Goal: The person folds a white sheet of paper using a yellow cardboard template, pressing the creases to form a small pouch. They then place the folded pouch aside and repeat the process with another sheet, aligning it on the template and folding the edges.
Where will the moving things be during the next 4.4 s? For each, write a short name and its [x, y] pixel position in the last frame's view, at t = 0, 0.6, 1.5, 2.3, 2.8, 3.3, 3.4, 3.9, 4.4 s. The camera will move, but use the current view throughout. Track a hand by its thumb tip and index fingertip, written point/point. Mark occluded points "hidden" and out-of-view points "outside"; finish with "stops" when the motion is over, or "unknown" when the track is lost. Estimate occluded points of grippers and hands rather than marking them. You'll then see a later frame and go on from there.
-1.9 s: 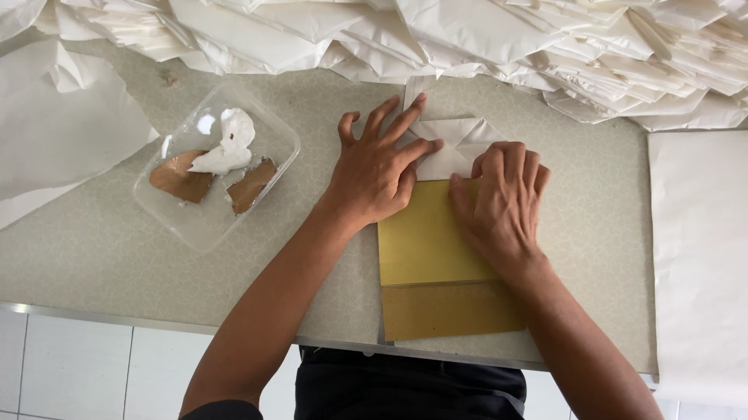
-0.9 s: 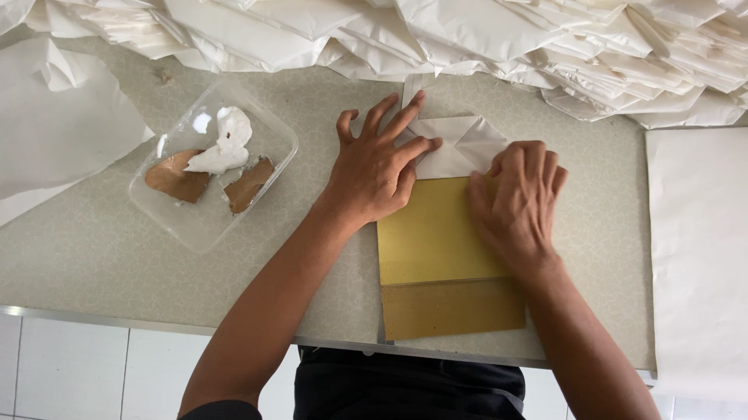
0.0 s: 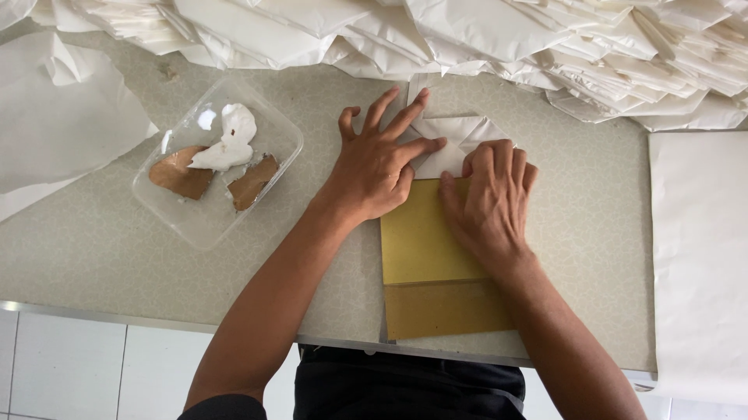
left hand: [402, 165]/[439, 149] [406, 160]/[438, 148] [402, 158]/[439, 120] [405, 158]/[427, 128] [430, 156]/[433, 148] [424, 164]/[433, 136] [424, 165]/[433, 136] [437, 186]/[433, 163] [435, 179]/[423, 172]
right hand: [450, 181]/[470, 179] [416, 186]/[441, 180] [475, 163]/[450, 147] [435, 177]/[450, 145] [449, 168]/[455, 148] [451, 168]/[452, 147] [451, 168]/[452, 147] [448, 187]/[451, 148] [455, 188]/[469, 172]

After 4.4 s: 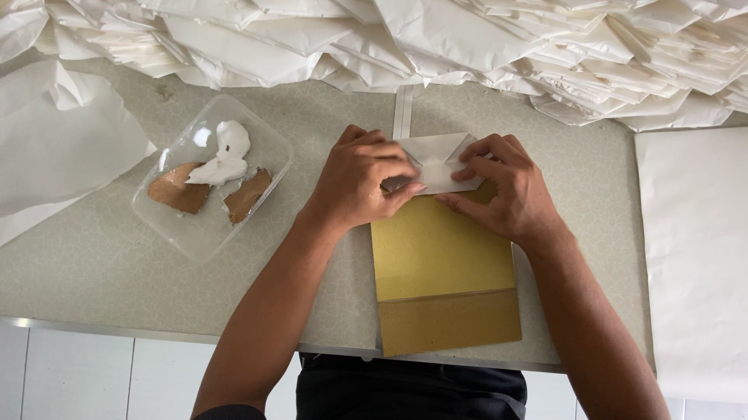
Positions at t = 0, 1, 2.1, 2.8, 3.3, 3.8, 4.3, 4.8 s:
white paper pouch: [437, 167] [431, 159] [383, 158] [383, 162] [388, 155] [391, 157] [390, 162] [391, 164]
yellow cardboard template: [444, 270] [431, 262] [472, 250] [469, 259] [475, 253] [476, 260] stops
left hand: [423, 187]/[412, 180] [404, 155]/[411, 140] [300, 100]/[312, 127] [285, 97]/[278, 136] [289, 96]/[285, 133] [301, 99]/[304, 130] [312, 102]/[314, 133] [313, 106]/[321, 128]
right hand: [444, 195]/[457, 178] [452, 148]/[462, 138] [511, 197]/[553, 222] [483, 188]/[514, 206] [478, 193]/[512, 188] [448, 200]/[491, 142] [443, 199]/[475, 144] [441, 201]/[478, 141]

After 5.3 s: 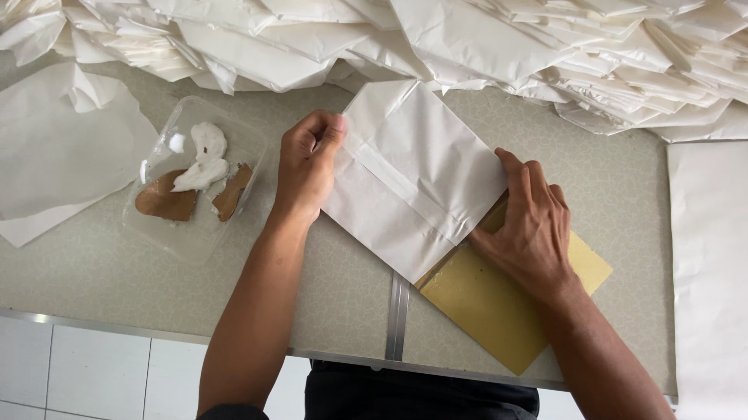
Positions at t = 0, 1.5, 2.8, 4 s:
white paper pouch: [410, 178] [408, 180] [408, 180] [333, 158]
left hand: [342, 117]/[346, 135] [361, 138]/[358, 128] [334, 121]/[334, 141] [212, 104]/[206, 126]
right hand: [459, 217]/[501, 151] [446, 222]/[495, 148] [503, 193]/[513, 160] [546, 229]/[560, 236]

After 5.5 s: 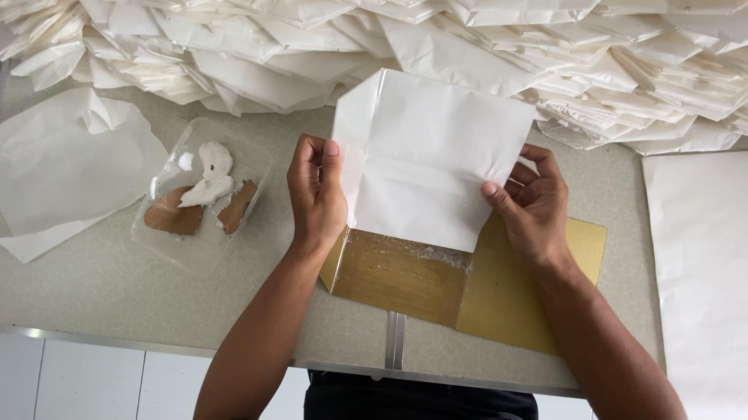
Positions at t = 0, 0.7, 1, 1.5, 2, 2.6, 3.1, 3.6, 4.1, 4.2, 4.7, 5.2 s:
white paper pouch: [428, 161] [435, 167] [439, 164] [443, 169] [438, 166] [439, 165] [438, 162] [441, 145] [458, 133] stops
left hand: [328, 142]/[335, 160] [336, 154]/[342, 172] [330, 154]/[337, 176] [334, 156]/[341, 178] [328, 155]/[337, 174] [331, 157]/[339, 177] [331, 157]/[340, 175] [328, 159]/[336, 170] [386, 218]/[377, 196] [387, 218]/[378, 195] [367, 203]/[370, 190] [367, 200]/[373, 182]
right hand: [484, 182]/[510, 154] [493, 179]/[502, 187] [505, 179]/[511, 185] [480, 208]/[474, 194] [480, 210]/[479, 202] [481, 199]/[483, 197] [498, 179]/[488, 183] [497, 184]/[508, 188] [515, 174]/[526, 182] [515, 175]/[528, 182] [505, 179]/[522, 183] [505, 176]/[519, 180]

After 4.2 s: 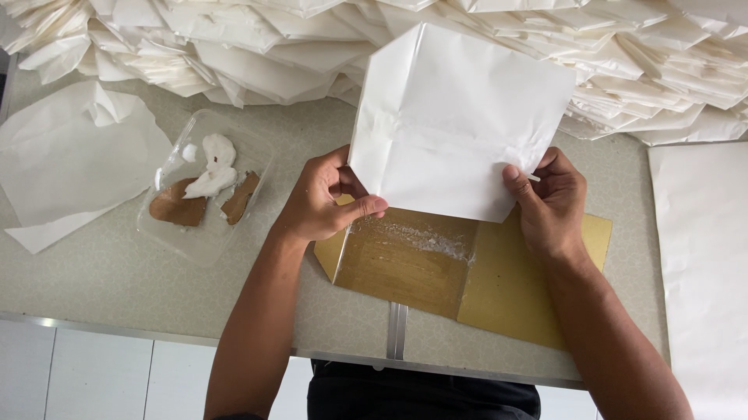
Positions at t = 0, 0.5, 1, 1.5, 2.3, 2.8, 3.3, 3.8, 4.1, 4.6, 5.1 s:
white paper pouch: [459, 124] [456, 123] [456, 125] [458, 141] [459, 161] [438, 219] [429, 222] stops
left hand: [388, 207]/[379, 184] [369, 193]/[371, 180] [368, 191]/[375, 172] [370, 195]/[377, 173] [362, 189]/[369, 152] [368, 191]/[370, 179] [359, 172]/[360, 191] [366, 189]/[364, 193] [361, 184]/[362, 197] [366, 192]/[366, 195] [359, 164]/[363, 183]
right hand: [518, 166]/[531, 173] [508, 169]/[524, 174] [508, 167]/[522, 171] [520, 164]/[525, 170] [550, 170]/[540, 196] [506, 198]/[529, 233] [498, 196]/[526, 232] [499, 194]/[530, 230] [497, 194]/[530, 230] [494, 196]/[527, 228] [500, 197]/[527, 231]

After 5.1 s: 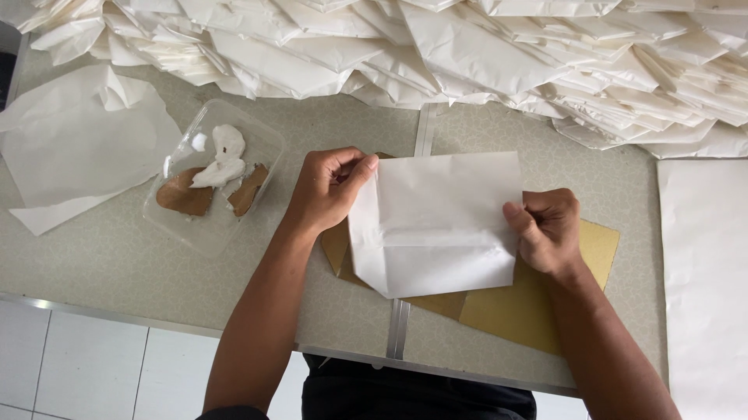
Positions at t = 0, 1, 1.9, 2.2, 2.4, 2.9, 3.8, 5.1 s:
white paper pouch: [436, 224] [455, 214] [448, 221] [444, 223] [446, 222] [440, 234] [442, 211] [418, 206]
left hand: [370, 161]/[372, 181] [370, 177]/[365, 150] [374, 180]/[369, 168] [373, 179]/[368, 179] [372, 175]/[376, 161] [377, 172]/[380, 158] [381, 188]/[356, 152] [230, 193]/[325, 89]
right hand: [509, 202]/[534, 237] [558, 163]/[545, 196] [542, 166]/[532, 200] [535, 169]/[528, 204] [538, 169]/[530, 203] [528, 177]/[530, 214] [515, 180]/[503, 185] [478, 190]/[459, 187]

